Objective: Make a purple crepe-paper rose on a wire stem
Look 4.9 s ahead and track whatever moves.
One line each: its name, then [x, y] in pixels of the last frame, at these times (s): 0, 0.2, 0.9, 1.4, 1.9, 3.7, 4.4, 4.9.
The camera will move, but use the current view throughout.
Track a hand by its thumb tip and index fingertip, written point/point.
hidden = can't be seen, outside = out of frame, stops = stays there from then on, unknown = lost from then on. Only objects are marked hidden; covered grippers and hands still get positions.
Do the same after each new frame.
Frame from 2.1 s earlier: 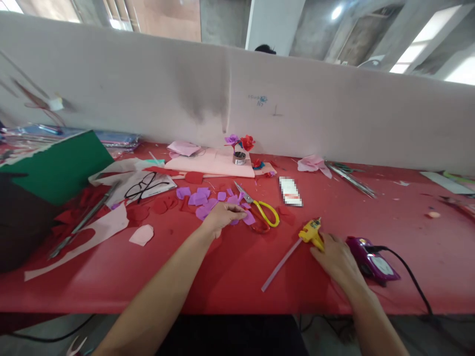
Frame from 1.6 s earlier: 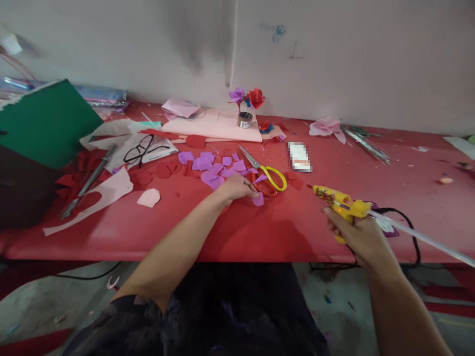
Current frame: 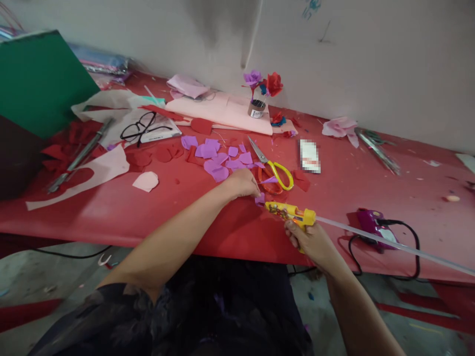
yellow hot glue gun: [300, 217] [302, 216] [308, 217] [308, 216] [300, 216] [340, 208] [337, 192] [337, 192]
purple rosebud on wire stem: [260, 199] [260, 198] [259, 199] [260, 200] [259, 198] [258, 183] [252, 152] [252, 153]
left hand: [258, 197]/[260, 196] [259, 197]/[259, 195] [259, 197]/[260, 196] [259, 198]/[260, 197] [258, 197]/[259, 196] [257, 179]/[257, 179] [259, 164]/[255, 154] [264, 171]/[258, 161]
right hand: [285, 219]/[287, 235] [286, 219]/[290, 236] [291, 220]/[292, 235] [291, 218]/[292, 234] [286, 219]/[289, 235] [320, 207]/[323, 215] [281, 163]/[274, 157] [263, 169]/[256, 168]

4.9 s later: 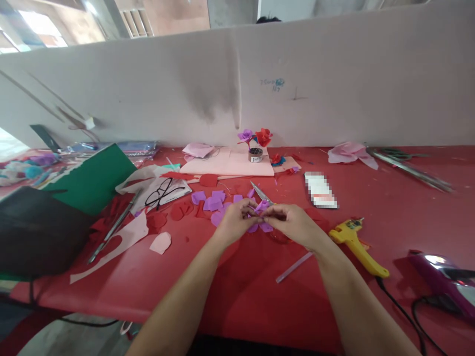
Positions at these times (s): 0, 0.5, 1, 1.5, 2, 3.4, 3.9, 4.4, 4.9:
purple rosebud on wire stem: [252, 205] [256, 194] [264, 198] [268, 201] [268, 202] [263, 199] [263, 201] stops
purple crepe-paper petal: [263, 207] [273, 203] [271, 203] [271, 205] [270, 205] [265, 201] stops
left hand: [266, 222]/[259, 211] [258, 203]/[259, 208] [266, 208]/[260, 210] [267, 209]/[264, 211] [268, 209]/[266, 212] [263, 207]/[260, 210] [261, 208]/[260, 211] stops
right hand: [265, 219]/[259, 217] [277, 197]/[276, 195] [278, 197]/[275, 192] [277, 198]/[272, 193] [276, 198]/[272, 192] [270, 208]/[264, 202] [267, 209]/[263, 206] stops

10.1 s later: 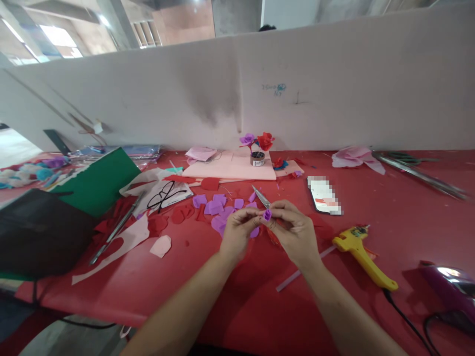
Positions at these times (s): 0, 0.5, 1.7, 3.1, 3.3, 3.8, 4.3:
purple rosebud on wire stem: [267, 215] [264, 205] [269, 211] [269, 203] [271, 204] [270, 207] [270, 208]

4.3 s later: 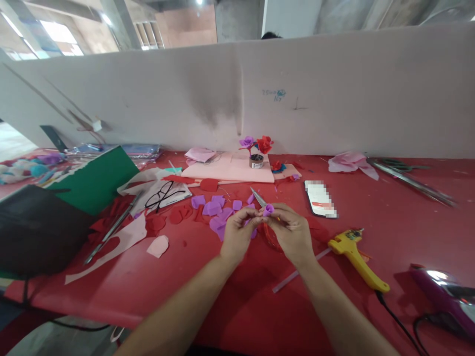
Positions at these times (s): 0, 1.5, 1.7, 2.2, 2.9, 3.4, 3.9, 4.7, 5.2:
purple rosebud on wire stem: [268, 210] [263, 201] [266, 205] [267, 215] [213, 189] [233, 199] [251, 202] stops
purple crepe-paper petal: hidden hidden hidden hidden [249, 212] [251, 212] [259, 211] [255, 215] [256, 216]
left hand: [264, 219]/[260, 217] [266, 218]/[264, 216] [268, 219]/[266, 217] [262, 218]/[263, 218] [225, 201]/[226, 201] [233, 207]/[234, 206] [260, 220]/[256, 209] [252, 211]/[251, 214] [254, 214]/[252, 217]

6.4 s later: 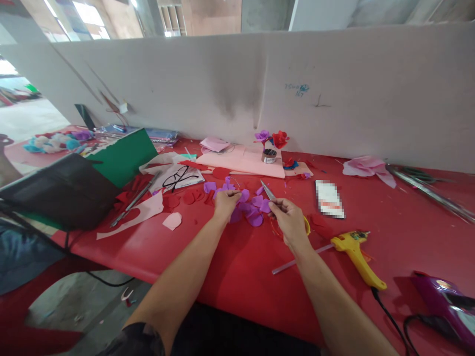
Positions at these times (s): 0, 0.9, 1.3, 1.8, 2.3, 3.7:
purple rosebud on wire stem: [228, 182] [244, 188] [237, 185] [239, 186] [259, 192] [260, 191]
left hand: [241, 194]/[242, 192] [262, 204]/[262, 205] [260, 199]/[256, 203] [263, 197]/[253, 205] [266, 211]/[266, 205] [265, 202]/[261, 203]

